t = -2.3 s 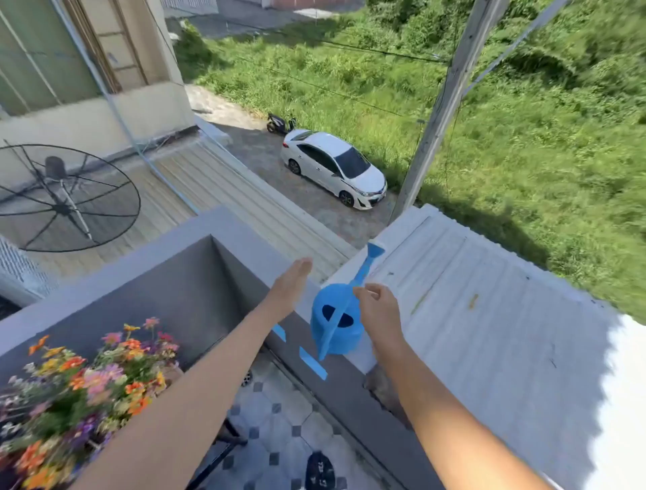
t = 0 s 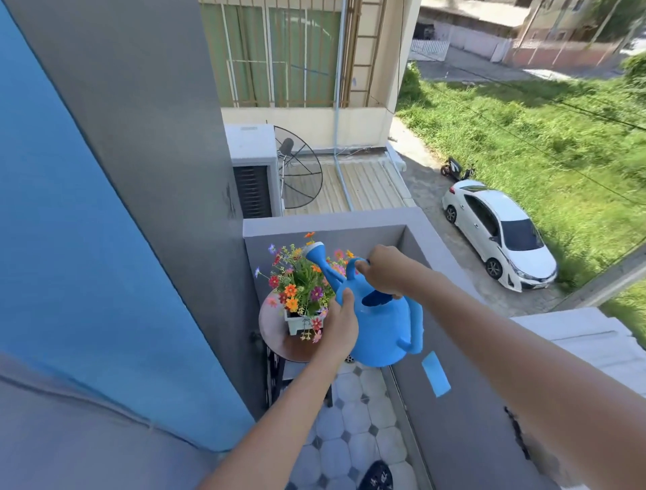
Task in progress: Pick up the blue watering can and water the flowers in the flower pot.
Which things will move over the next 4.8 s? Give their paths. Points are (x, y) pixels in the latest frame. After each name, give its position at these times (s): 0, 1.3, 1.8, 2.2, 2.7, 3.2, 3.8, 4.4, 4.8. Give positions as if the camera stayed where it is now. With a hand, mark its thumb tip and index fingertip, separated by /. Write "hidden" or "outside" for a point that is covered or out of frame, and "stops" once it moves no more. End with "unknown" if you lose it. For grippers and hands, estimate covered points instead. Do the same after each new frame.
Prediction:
blue watering can: (376, 323) (418, 337) (380, 332) (369, 337) (392, 360) (437, 371) (455, 381) (444, 363) (412, 344)
left hand: (349, 286)/(353, 299) (390, 289)/(389, 307) (357, 290)/(360, 309) (342, 296)/(343, 313) (364, 318)/(367, 332) (406, 327)/(411, 339) (421, 334)/(423, 345) (413, 319)/(407, 332) (387, 298)/(385, 315)
right hand: (378, 261)/(368, 261) (420, 279)/(402, 255) (383, 280)/(375, 252) unknown

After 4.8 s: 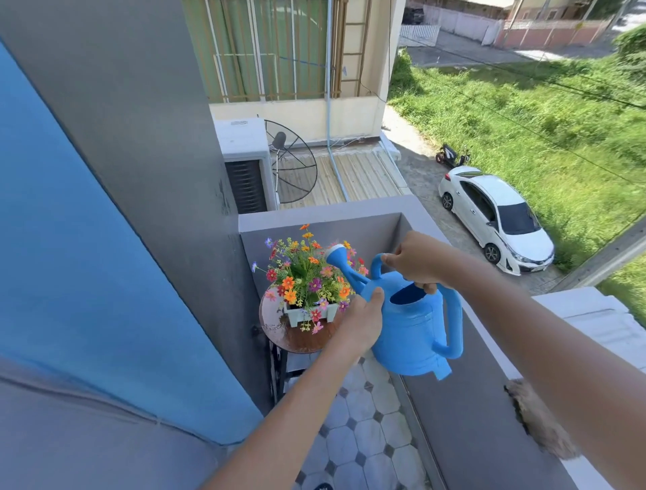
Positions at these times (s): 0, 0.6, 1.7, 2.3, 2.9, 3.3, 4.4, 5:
blue watering can: (409, 327) (390, 339) (447, 333) (397, 304) (414, 309) (442, 323) (393, 323) (407, 312)
left hand: (383, 283)/(382, 301) (361, 299)/(360, 314) (419, 292)/(413, 306) (372, 265)/(374, 287) (394, 272)/(389, 289) (414, 286)/(415, 298) (370, 280)/(364, 299) (396, 280)/(395, 280)
right hand: (392, 254)/(397, 272) (360, 270)/(380, 285) (420, 263)/(441, 280) (369, 239)/(388, 255) (390, 240)/(406, 255) (430, 254)/(431, 266) (371, 254)/(384, 271) (418, 265)/(417, 279)

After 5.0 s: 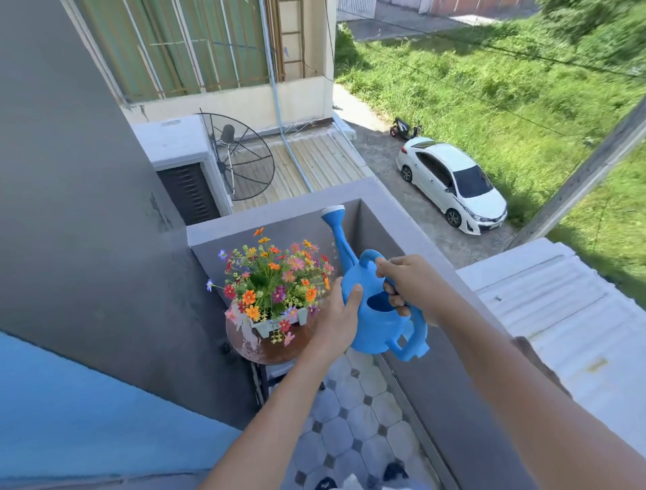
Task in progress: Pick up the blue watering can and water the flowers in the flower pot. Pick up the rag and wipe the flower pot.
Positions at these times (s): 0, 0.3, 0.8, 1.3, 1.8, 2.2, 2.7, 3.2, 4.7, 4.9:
blue watering can: (374, 312) (406, 300) (468, 280) stops
brown rag: (538, 362) (538, 362) (538, 362) (538, 362) (538, 362) (530, 367) (516, 354) (423, 308) (348, 298) (345, 294)
left hand: (358, 282)/(358, 280) (405, 269)/(388, 261) (456, 258)/(460, 267) (456, 257)/(458, 254) (490, 220)/(489, 224) (517, 357)/(498, 367) (488, 354)/(490, 356) (399, 286)/(410, 289) (292, 316)/(300, 309) (285, 313)/(293, 307)
right hand: (378, 264)/(379, 279) (428, 262)/(422, 269) (486, 253)/(476, 254) (484, 252)/(476, 251) (528, 281)/(524, 278) (540, 355)/(546, 343) (534, 353)/(541, 353) (433, 315)/(440, 283) (341, 292)/(354, 293) (339, 282)/(351, 289)

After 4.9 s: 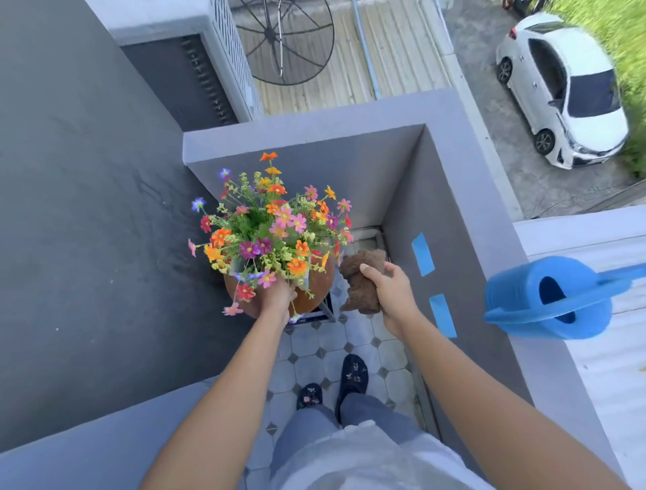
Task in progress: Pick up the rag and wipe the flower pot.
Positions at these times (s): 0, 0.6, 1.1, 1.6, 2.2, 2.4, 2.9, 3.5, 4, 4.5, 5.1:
white pot of colorful flowers: (273, 234) (269, 186) (222, 135) (228, 120) (235, 96) (241, 107) (238, 105) (229, 97) (214, 80) (235, 81) (267, 108)
brown rag: (361, 281) (383, 184) (269, 316) (301, 249) (305, 310) (455, 52) (406, 115) (322, 183) (315, 211) (339, 46) hidden
left hand: (282, 281)/(292, 277) (243, 256)/(258, 260) (224, 218)/(244, 224) (237, 212)/(252, 223) (247, 204)/(261, 209) (252, 207)/(263, 214) (242, 202)/(264, 207) (236, 194)/(252, 206) (225, 175)/(235, 183) (209, 178)/(220, 197) (174, 193)/(174, 200)
right hand: (357, 263)/(375, 265) (362, 194)/(376, 175) (283, 248)/(286, 220) (321, 172)/(299, 186) (331, 159)/(321, 204) (368, 103)/(350, 128) (351, 107)/(334, 119) (342, 107)/(331, 139) (327, 165)/(324, 151) (364, 51)/(355, 92) (358, 130)/(377, 155)

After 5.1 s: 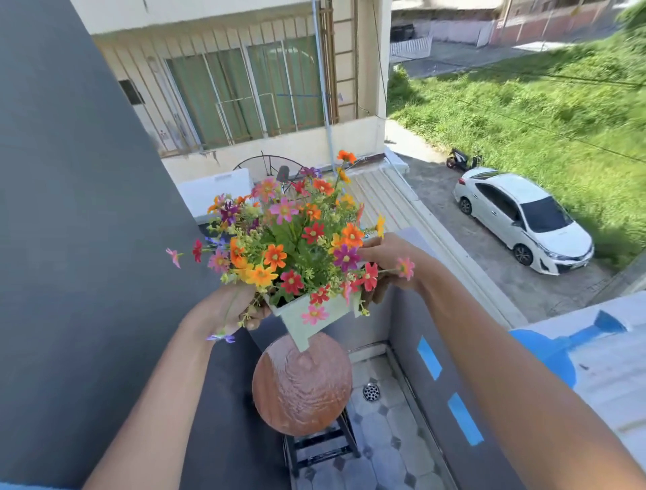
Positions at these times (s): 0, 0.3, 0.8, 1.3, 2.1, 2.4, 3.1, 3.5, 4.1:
white pot of colorful flowers: (301, 253) (308, 244) (300, 234) (291, 233) (285, 230) (293, 225) (302, 228) (278, 222) (291, 216)
brown rag: (376, 278) (360, 290) (333, 300) (330, 288) (352, 295) (350, 260) (364, 258) (337, 276) (376, 241)
left hand: (256, 300)/(263, 300) (250, 257)/(260, 275) (322, 260)/(327, 285) (306, 271)/(314, 288) (307, 279)/(305, 285) (311, 273)/(322, 283) (321, 278)/(328, 287) (309, 270)/(313, 272) (319, 267)/(319, 273)
right hand: (352, 258)/(363, 267) (351, 260)/(354, 272) (335, 270)/(350, 288) (341, 261)/(335, 267) (351, 295)/(351, 293) (349, 262)/(354, 241) (371, 231)/(373, 242) (334, 293)/(328, 267) (379, 232)/(385, 222)

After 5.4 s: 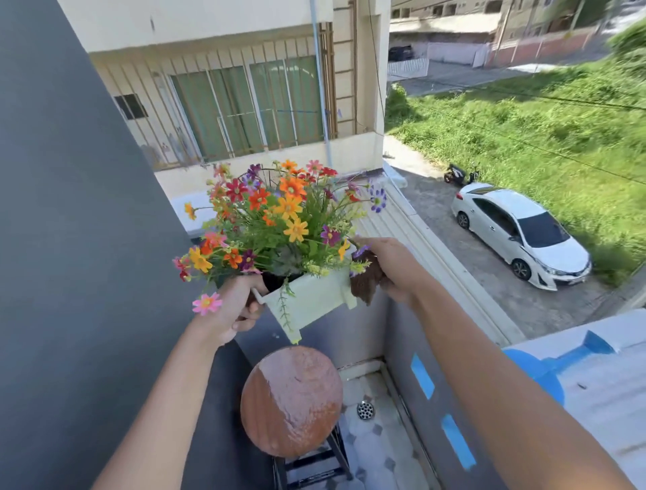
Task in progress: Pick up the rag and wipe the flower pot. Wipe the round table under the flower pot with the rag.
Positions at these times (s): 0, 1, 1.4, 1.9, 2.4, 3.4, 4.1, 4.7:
white pot of colorful flowers: (288, 245) (301, 234) (285, 234) (282, 240) (276, 238) (240, 252) (237, 290) (234, 291)
brown rag: (365, 277) (341, 301) (320, 311) (351, 257) (338, 301) (294, 316) (271, 407) (267, 409)
left hand: (265, 293)/(258, 294) (300, 287)/(310, 317) (309, 282)/(315, 300) (290, 299)/(302, 305) (291, 296)/(298, 301) (257, 311)/(262, 309) (249, 336)/(253, 335) (247, 319)/(249, 318)
right hand: (359, 247)/(347, 248) (342, 267)/(351, 284) (327, 278)/(336, 290) (350, 248)/(348, 240) (332, 317)/(333, 289) (293, 324)/(288, 299) (286, 402)/(281, 393) (279, 425)/(272, 412)

